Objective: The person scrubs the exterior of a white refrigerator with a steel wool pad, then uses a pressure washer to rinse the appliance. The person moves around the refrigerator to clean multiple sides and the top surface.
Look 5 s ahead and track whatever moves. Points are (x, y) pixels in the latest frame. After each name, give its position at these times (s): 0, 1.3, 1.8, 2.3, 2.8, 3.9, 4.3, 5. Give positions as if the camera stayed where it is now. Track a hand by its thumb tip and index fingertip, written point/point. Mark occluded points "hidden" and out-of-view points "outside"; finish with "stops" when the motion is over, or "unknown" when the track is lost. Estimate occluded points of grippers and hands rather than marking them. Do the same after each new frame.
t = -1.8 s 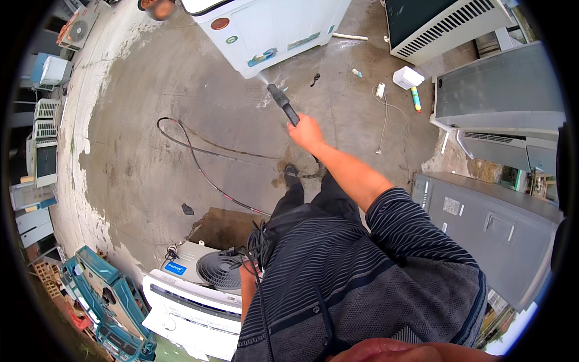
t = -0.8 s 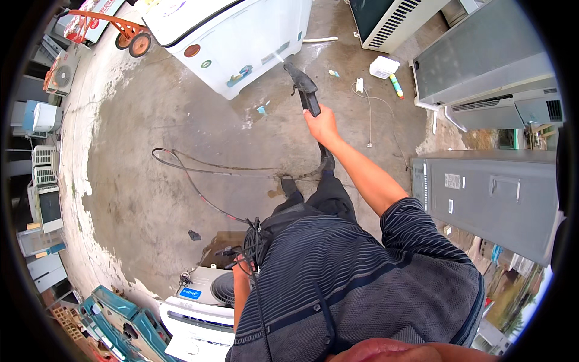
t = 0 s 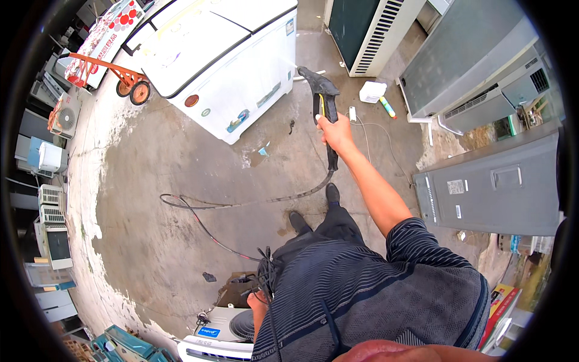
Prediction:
black pressure washer spray gun: (323, 93) (291, 44) (278, 30) (293, 30) (316, 31) (254, 66) (241, 77) (191, 90)
left hand: (260, 290)/(261, 296) (271, 283)/(268, 288) (267, 275)/(266, 277) (276, 284)/(277, 287) (264, 276)/(264, 278) (266, 280)/(266, 283) (275, 277)/(274, 281) (274, 275)/(270, 281)
right hand: (317, 117)/(321, 122) (295, 59)/(302, 70) (275, 40)/(287, 49) (291, 40)/(301, 48) (314, 39)/(323, 49) (259, 81)/(271, 90) (255, 95)/(265, 97) (200, 111)/(212, 111)

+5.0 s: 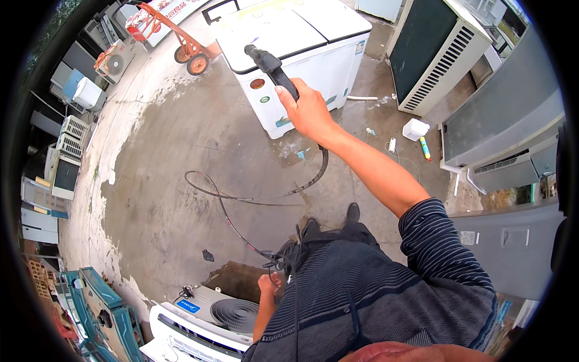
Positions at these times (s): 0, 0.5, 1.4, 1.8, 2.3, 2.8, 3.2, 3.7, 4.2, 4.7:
black pressure washer spray gun: (274, 70) (288, 53) (342, 43) (380, 38) (379, 56) (393, 91) (401, 102) (406, 104) (392, 120) (388, 126)
left hand: (277, 272)/(272, 277) (277, 283)/(277, 284) (269, 269)/(265, 274) (274, 281)/(273, 285) (301, 272)/(302, 278) (316, 281)/(320, 286) (317, 281)/(320, 285) (318, 282)/(321, 287) stops
right hand: (278, 89)/(285, 95) (290, 69)/(298, 78) (343, 57)/(345, 69) (379, 50)/(379, 59) (383, 68)/(382, 76) (397, 104)/(393, 112) (403, 117)/(399, 122) (408, 115)/(404, 123) (396, 128)/(393, 138) (390, 138)/(388, 145)

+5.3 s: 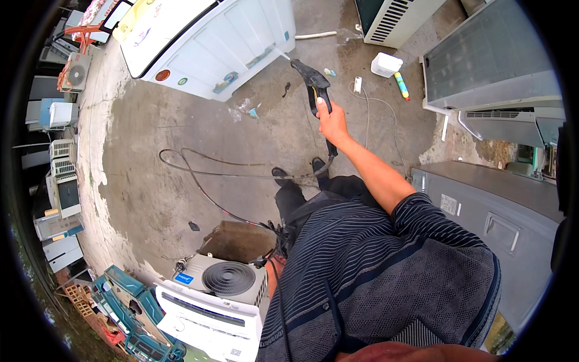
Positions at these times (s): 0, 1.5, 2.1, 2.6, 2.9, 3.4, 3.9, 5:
black pressure washer spray gun: (316, 84) (329, 94) (308, 97) (267, 121) (286, 105) (276, 80) (276, 66) outside
left hand: (278, 255)/(281, 257) (278, 260)/(279, 261) (277, 261)/(278, 263) (280, 263)/(281, 267) (284, 264)/(283, 267) (276, 250)/(275, 254) (279, 233)/(281, 233) (283, 164)/(283, 168)
right hand: (319, 100)/(321, 111) (330, 102)/(325, 118) (308, 106)/(308, 121) (269, 132)/(274, 145) (289, 114)/(291, 130) (282, 96)/(287, 109) (282, 86)/(283, 99) outside

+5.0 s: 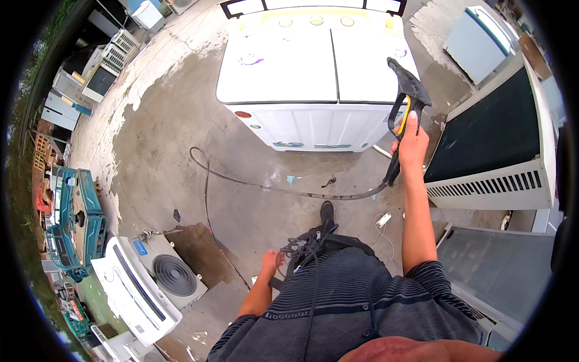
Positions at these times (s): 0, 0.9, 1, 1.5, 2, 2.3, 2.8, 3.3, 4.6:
black pressure washer spray gun: (411, 96) (410, 67) (424, 70) (371, 54) (398, 50) (435, 66) (443, 75) (449, 81) (387, 117)
black-edged hinged control panel cover: (313, 3) (313, 3) (313, 3) (313, 3) (313, 3) outside (319, 4) (319, 17) (319, 17)
left hand: (282, 253)/(279, 255) (310, 264)/(309, 264) (311, 268)/(311, 268) (296, 226)/(295, 236) outside outside (332, 1)/outside (298, 112)/(295, 112) (289, 229)/(289, 228)
right hand: (411, 113)/(397, 127) (415, 84)/(404, 100) (428, 87)/(416, 101) (382, 74)/(381, 95) (401, 64)/(398, 84) (436, 76)/(428, 91) (446, 87)/(435, 99) (450, 95)/(440, 108) (389, 143)/(389, 156)

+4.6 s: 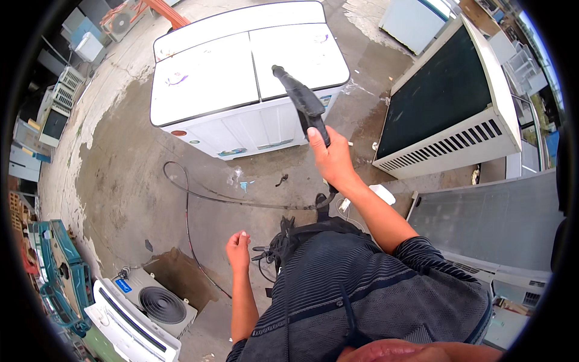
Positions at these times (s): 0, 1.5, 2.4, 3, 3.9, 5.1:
black pressure washer spray gun: (307, 104) (290, 75) (221, 90) (253, 146) (358, 144) (391, 95)
left hand: (245, 233)/(245, 232) (244, 266)/(248, 268) (255, 282)/(258, 281) (249, 284)/(252, 284) (250, 283)/(251, 283) (264, 274)/(266, 275)
right hand: (312, 130)/(317, 142) (290, 100)/(301, 114) (221, 118)/(240, 130) (262, 168)/(278, 174) (358, 158)/(355, 171) (393, 104)/(385, 119)

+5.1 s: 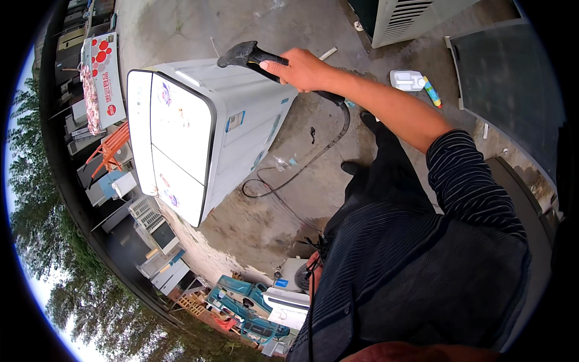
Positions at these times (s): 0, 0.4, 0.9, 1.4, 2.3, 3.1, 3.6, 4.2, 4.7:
black pressure washer spray gun: (252, 57) (255, 48) (282, 55) (292, 53) (287, 60) (289, 36) (309, 65) (318, 63) (310, 47)
left hand: (325, 255)/(329, 254) (319, 252)/(323, 251) (319, 251)/(323, 250) (329, 252)/(332, 252) (380, 257)/(383, 255) (379, 252)/(382, 250) (383, 252)/(386, 249) (383, 248)/(385, 245) (380, 247)/(383, 243)
right hand: (264, 68)/(287, 79) (262, 56)/(291, 65) (283, 60)/(307, 71) (298, 59)/(315, 62) (298, 58)/(316, 62) (295, 41)/(316, 49) (320, 71)/(333, 74) (329, 71)/(341, 75) (318, 54)/(331, 61)

